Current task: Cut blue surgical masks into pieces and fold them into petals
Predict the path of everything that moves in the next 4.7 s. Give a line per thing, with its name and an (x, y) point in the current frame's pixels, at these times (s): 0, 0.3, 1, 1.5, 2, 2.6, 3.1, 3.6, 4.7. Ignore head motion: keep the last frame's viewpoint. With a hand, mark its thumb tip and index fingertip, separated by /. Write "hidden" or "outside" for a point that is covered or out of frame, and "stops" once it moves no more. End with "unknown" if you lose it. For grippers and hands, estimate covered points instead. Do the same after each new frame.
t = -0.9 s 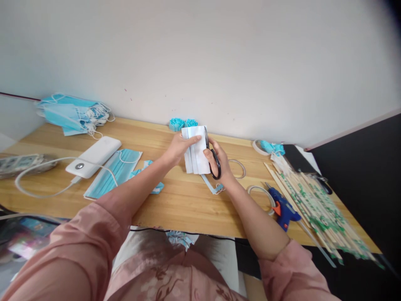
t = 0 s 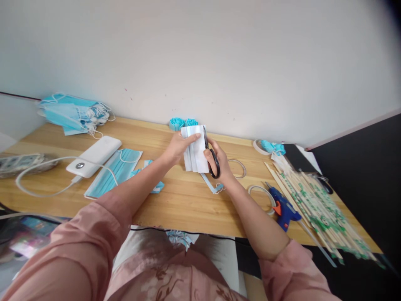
blue and white surgical mask: (195, 149) (195, 151) (196, 154) (197, 154) (197, 154) (190, 140) (172, 130) (158, 135) (180, 165)
black scissors: (211, 156) (212, 155) (212, 155) (212, 155) (212, 155) (213, 151) (216, 156) (196, 212) (284, 219)
mask edge strip with ear loop: (211, 186) (211, 186) (211, 186) (211, 186) (211, 186) (211, 186) (211, 186) (180, 198) hidden
left hand: (202, 134)/(197, 135) (203, 137)/(197, 136) (205, 139)/(201, 140) (206, 139)/(201, 140) (205, 139)/(201, 139) (196, 123)/(190, 124) (172, 109)/(166, 111) (155, 114)/(151, 116) (187, 146)/(181, 149)
right hand: (204, 149)/(202, 138) (205, 149)/(201, 138) (205, 148)/(202, 138) (206, 148)/(203, 138) (206, 147)/(203, 139) (213, 143)/(205, 137) (201, 160)/(209, 133) (201, 218)/(188, 196) (267, 222)/(257, 208)

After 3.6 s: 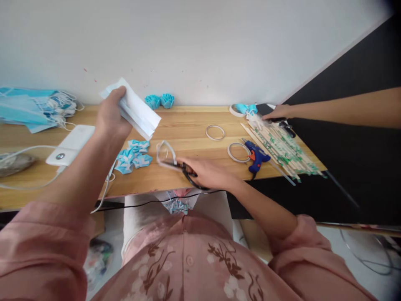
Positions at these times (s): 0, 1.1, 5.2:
blue and white surgical mask: (133, 109) (161, 132) (166, 110)
black scissors: (186, 171) (248, 153) (197, 123)
left hand: (124, 86)/(120, 89) (162, 109)/(159, 117) unknown
right hand: (191, 174)/(176, 161) (238, 157)/(232, 151) (179, 107)/(183, 123)

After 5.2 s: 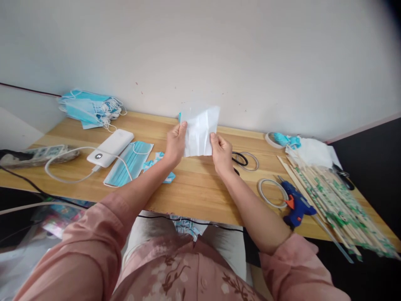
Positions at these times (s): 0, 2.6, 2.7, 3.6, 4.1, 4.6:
blue and white surgical mask: (199, 132) (212, 143) (212, 140) (205, 131) (204, 129) (210, 131)
right hand: (214, 132)/(214, 147) (235, 126)/(234, 143) (236, 125)/(236, 143) (217, 133)/(221, 147) (223, 133)/(226, 113) (222, 134)/(221, 138)

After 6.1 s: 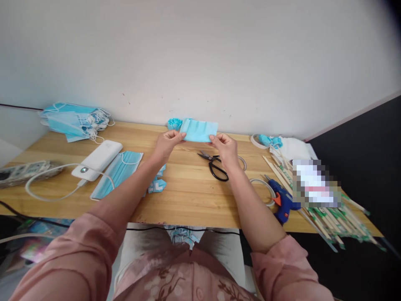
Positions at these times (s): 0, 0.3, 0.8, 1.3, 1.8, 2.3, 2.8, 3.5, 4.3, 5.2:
blue and white surgical mask: (199, 131) (199, 132) (195, 135) (194, 138) (197, 140) (196, 141) (193, 142) (196, 151) (194, 152) (198, 141)
left hand: (187, 133)/(180, 141) (187, 136)/(182, 135) (191, 138)/(191, 133) (191, 137)/(191, 137) (191, 136)/(190, 141) (194, 140)/(192, 135) (187, 134)/(185, 134) (191, 141)/(190, 142) (195, 140)/(191, 141) (192, 136)/(187, 145)
right hand: (209, 135)/(214, 142) (209, 136)/(214, 136) (207, 138)/(208, 142) (206, 138)/(205, 136) (209, 136)/(213, 145) (208, 138)/(211, 145) (205, 139)/(205, 142) (195, 147)/(197, 139) (199, 143)/(198, 135) (213, 132)/(213, 140)

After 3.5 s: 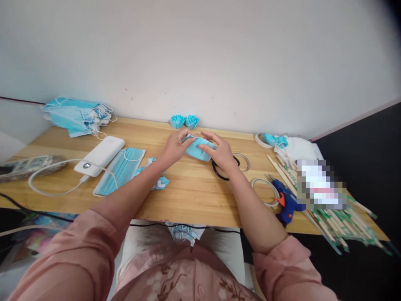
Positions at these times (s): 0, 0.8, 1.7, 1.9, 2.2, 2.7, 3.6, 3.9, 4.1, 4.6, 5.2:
blue and white surgical mask: (199, 149) (198, 150) (202, 138) (202, 138) (201, 138) (200, 152) (195, 159) (198, 156) (203, 147) (207, 147) (203, 148)
left hand: (194, 138)/(194, 139) (199, 138)/(195, 139) (196, 133)/(191, 142) (195, 133)/(190, 142) (194, 131)/(191, 140) (199, 142)/(192, 149) (198, 141)/(193, 145) (201, 137)/(197, 139) (208, 153)/(204, 149) (210, 151)/(207, 144) (199, 136)/(191, 146)
right hand: (199, 145)/(200, 137) (203, 140)/(202, 133) (218, 130)/(217, 138) (218, 130)/(218, 139) (218, 130)/(219, 142) (209, 138)/(209, 129) (195, 147)/(200, 152) (200, 141)/(206, 150) (212, 134)/(215, 146) (216, 133)/(218, 146) (212, 135)/(211, 143)

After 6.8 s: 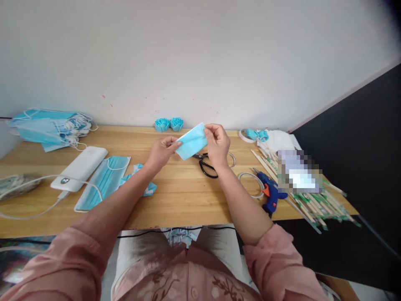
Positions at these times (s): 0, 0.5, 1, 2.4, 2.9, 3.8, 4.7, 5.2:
blue and white surgical mask: (191, 141) (192, 141) (194, 144) (193, 152) (185, 134) (184, 140) (167, 124) (163, 123)
left hand: (184, 142)/(181, 144) (184, 141)/(180, 146) (187, 148)/(183, 150) (196, 142)/(195, 144) (182, 129)/(182, 133) (186, 138)/(183, 144) (163, 118)/(162, 120) (159, 119)/(156, 121)
right hand: (206, 129)/(205, 129) (209, 127)/(207, 132) (206, 129)/(208, 122) (195, 135)/(198, 122) (186, 147)/(187, 134) (181, 131)/(183, 135) (245, 154)/(261, 132) unknown

